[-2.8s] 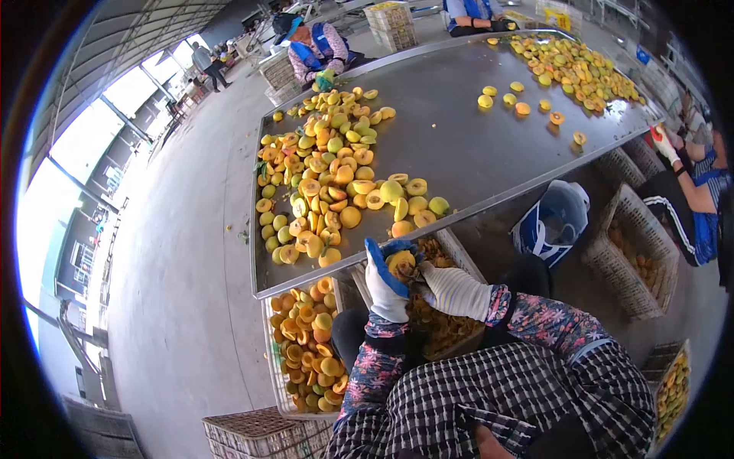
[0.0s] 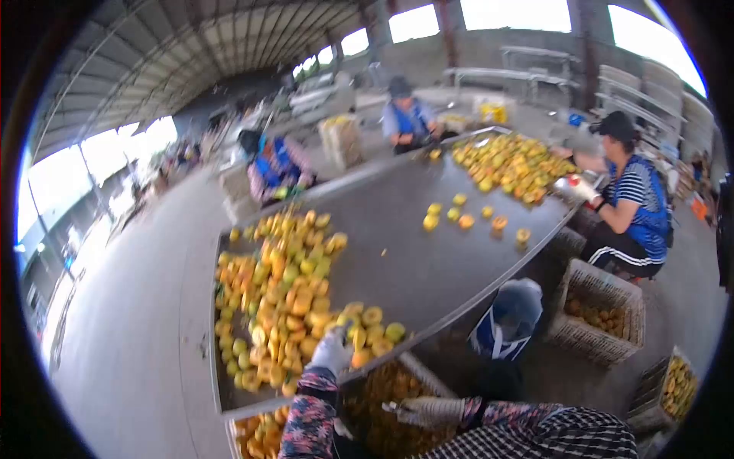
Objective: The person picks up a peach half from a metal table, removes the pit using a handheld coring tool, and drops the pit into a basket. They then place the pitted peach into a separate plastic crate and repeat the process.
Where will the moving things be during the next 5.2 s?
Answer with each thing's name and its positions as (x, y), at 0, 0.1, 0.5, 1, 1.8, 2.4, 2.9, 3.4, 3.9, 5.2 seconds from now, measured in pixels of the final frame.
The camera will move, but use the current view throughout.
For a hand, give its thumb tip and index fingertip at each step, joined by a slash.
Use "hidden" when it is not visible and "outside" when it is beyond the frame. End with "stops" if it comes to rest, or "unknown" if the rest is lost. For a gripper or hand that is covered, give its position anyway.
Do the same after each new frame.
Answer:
metal coring tool: (393, 407) (393, 406) (392, 407) (381, 392) (361, 390) (365, 395) (364, 391) (371, 402) (376, 407) (402, 412)
yellow peach half: (358, 337) (361, 335) (342, 345) (332, 371) (346, 385) (349, 389) (349, 389) (358, 395) (366, 397) hidden
left hand: (347, 345)/(348, 328) (354, 345)/(365, 326) (350, 348)/(339, 339) (315, 366)/(320, 355) (330, 384)/(340, 370) (318, 383)/(339, 375) (318, 383)/(341, 373) (335, 380)/(356, 378) (355, 378)/(371, 382) (314, 377)/(300, 370)
right hand: (405, 409)/(391, 409) (402, 411)/(394, 410) (401, 406)/(391, 409) (388, 405)/(385, 394) (365, 403)/(365, 385) (372, 407)/(371, 387) (369, 406)/(371, 385) (380, 415)/(379, 402) (380, 415)/(376, 411) (408, 419)/(410, 412)

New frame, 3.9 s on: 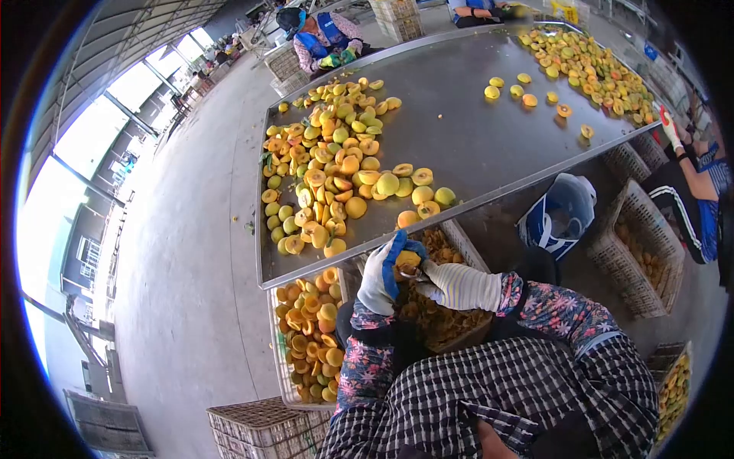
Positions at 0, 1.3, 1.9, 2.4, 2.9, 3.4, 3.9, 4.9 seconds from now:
metal coring tool: (416, 275) (442, 287) (445, 276) (422, 248) (424, 265) (421, 267) (424, 269) (451, 259)
orange peach half: (407, 219) (407, 219) (407, 211) (400, 246) (409, 255) (406, 255) (414, 256) hidden
left hand: (398, 238)/(415, 245) (356, 238)/(342, 230) (408, 207)/(401, 202) (404, 245)/(389, 225) (383, 235)/(414, 235) (376, 238)/(408, 231) (391, 227)/(423, 240) (365, 228)/(359, 223)
right hand: (419, 285)/(415, 280) (448, 297)/(451, 290) (450, 286)/(451, 280) (430, 266)/(434, 253) (430, 277)/(432, 261) (424, 280)/(417, 268) (424, 277)/(424, 286) (457, 270)/(457, 269)

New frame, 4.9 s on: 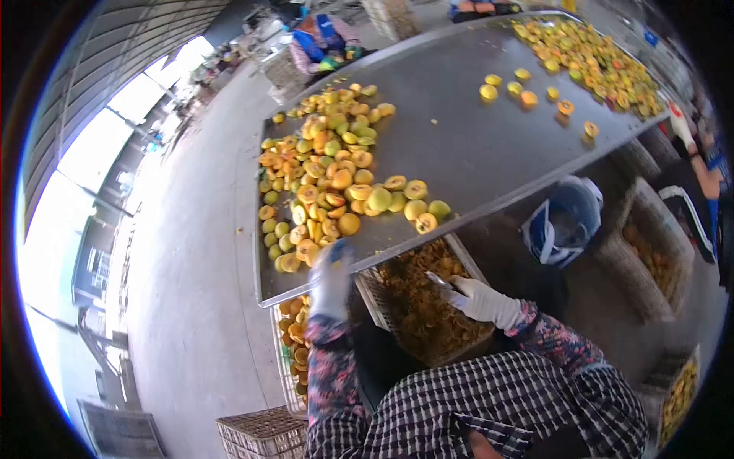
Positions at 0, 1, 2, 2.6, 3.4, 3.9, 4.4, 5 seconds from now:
metal coring tool: (440, 282) (447, 261) (416, 282) (425, 289) (413, 296) (426, 296) (435, 303) (437, 307)
yellow peach half: (425, 223) (399, 240) (400, 274) (406, 278) (411, 288) (404, 279) hidden hidden
left hand: (351, 253)/(346, 247) (401, 243)/(395, 221) (382, 269)/(397, 254) (399, 276)/(403, 259) (394, 254)/(416, 277) (387, 252)/(404, 266) (328, 264)/(323, 253) (447, 222)/(439, 198)
right hand: (445, 294)/(448, 292) (446, 278)/(443, 264) (424, 297)/(427, 278) (426, 308)/(425, 292) (427, 313)/(424, 303) (432, 304)/(439, 322) (442, 315)/(443, 310) (442, 318)/(439, 311)

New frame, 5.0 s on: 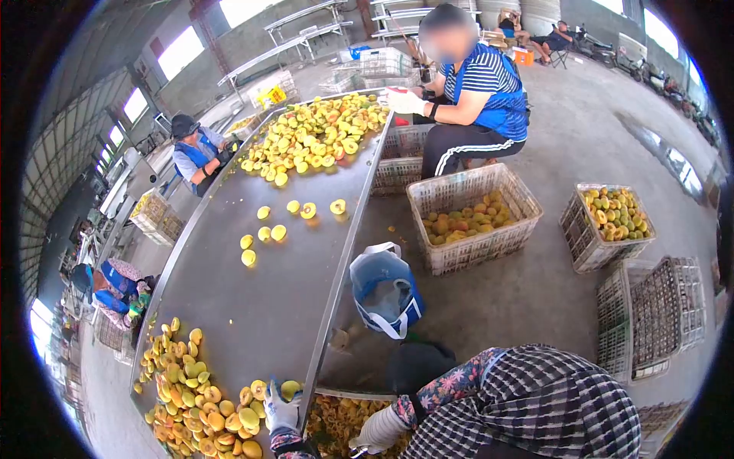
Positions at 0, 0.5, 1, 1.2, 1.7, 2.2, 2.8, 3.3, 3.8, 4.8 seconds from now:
metal coring tool: (358, 450) (342, 447) outside outside outside outside outside outside outside (354, 452)
green-skinned peach half: (290, 390) (270, 432) outside outside outside outside outside outside outside hidden
left hand: (301, 394)/(281, 382) (263, 439)/(254, 421) (299, 457)/(274, 448) outside/(287, 451) outside outside outside/(276, 456) outside/(280, 448) outside/(290, 455) outside
right hand: (369, 453)/(364, 450) (354, 453)/(344, 446) outside/(316, 454) outside/(325, 454) outside outside/(316, 453) outside outside/(306, 458) outside (366, 454)/(365, 440)

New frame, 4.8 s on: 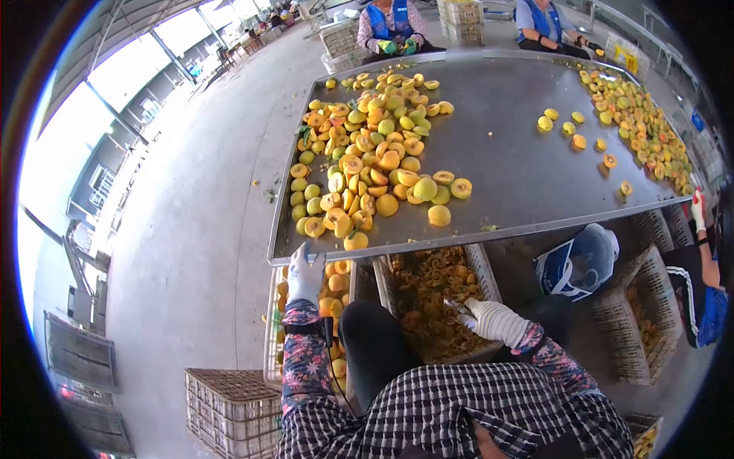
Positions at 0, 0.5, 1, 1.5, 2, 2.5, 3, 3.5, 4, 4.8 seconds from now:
metal coring tool: (455, 306) (459, 300) (490, 266) (472, 266) (464, 285) (457, 291) (454, 301) (458, 298) (484, 309) (526, 201)
yellow peach half: (361, 219) (373, 207) (461, 264) (457, 279) (450, 273) (451, 275) (447, 282) (451, 282) (421, 269) (404, 284)
small peach scrap: hidden hidden hidden hidden hidden hidden hidden hidden (468, 301) (516, 192)
left hand: (320, 252)/(310, 245) (383, 234)/(375, 208) (449, 256)/(459, 259) (444, 257)/(471, 260) (427, 255)/(448, 254) (443, 268)/(453, 262) (429, 254)/(455, 272) (443, 253)/(456, 268) (406, 251)/(418, 249) (388, 264)/(398, 261)
right hand: (462, 319)/(471, 310) (461, 317)/(465, 311) (475, 287)/(476, 262) (467, 282)/(474, 258) (468, 302)/(476, 289) (459, 314)/(469, 296) (458, 317)/(463, 298) (466, 303)/(458, 323) (483, 320)/(490, 308) (522, 205)/(519, 207)

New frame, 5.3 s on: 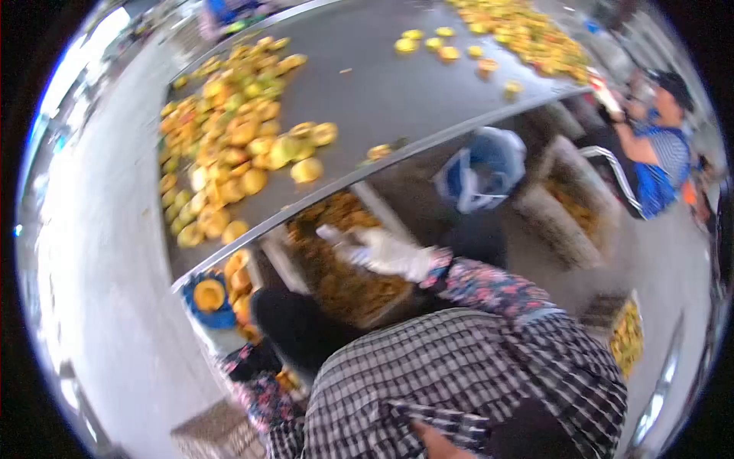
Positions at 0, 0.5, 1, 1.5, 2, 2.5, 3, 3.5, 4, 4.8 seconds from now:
metal coring tool: (333, 235) (342, 204) (338, 211) (310, 228) (319, 243) (319, 249) (331, 242) (368, 257) (367, 262) (317, 232)
yellow peach half: (235, 232) (235, 232) (233, 222) (290, 225) (302, 233) (311, 234) (324, 222) hidden hidden hidden
yellow peach half: (306, 171) (306, 171) (306, 171) (306, 171) (306, 171) (306, 171) (306, 171) (306, 171) (313, 165) (303, 227)
left hand: (194, 287)/(198, 276) (222, 239)/(215, 235) (233, 202)/(231, 201) (257, 218)/(285, 196) (264, 224)/(297, 210) (281, 207)/(312, 211) (302, 198)/(322, 200) (213, 236)/(211, 237) (325, 168)/(310, 156) (313, 226)/(300, 204)
right hand: (340, 254)/(335, 247) (346, 222)/(346, 220) (341, 228)/(339, 223) (324, 247)/(326, 229) (334, 262)/(330, 242) (326, 263)/(327, 254) (342, 237)/(343, 267) (382, 265)/(377, 253) (378, 269)/(375, 261) (330, 252)/(335, 233)

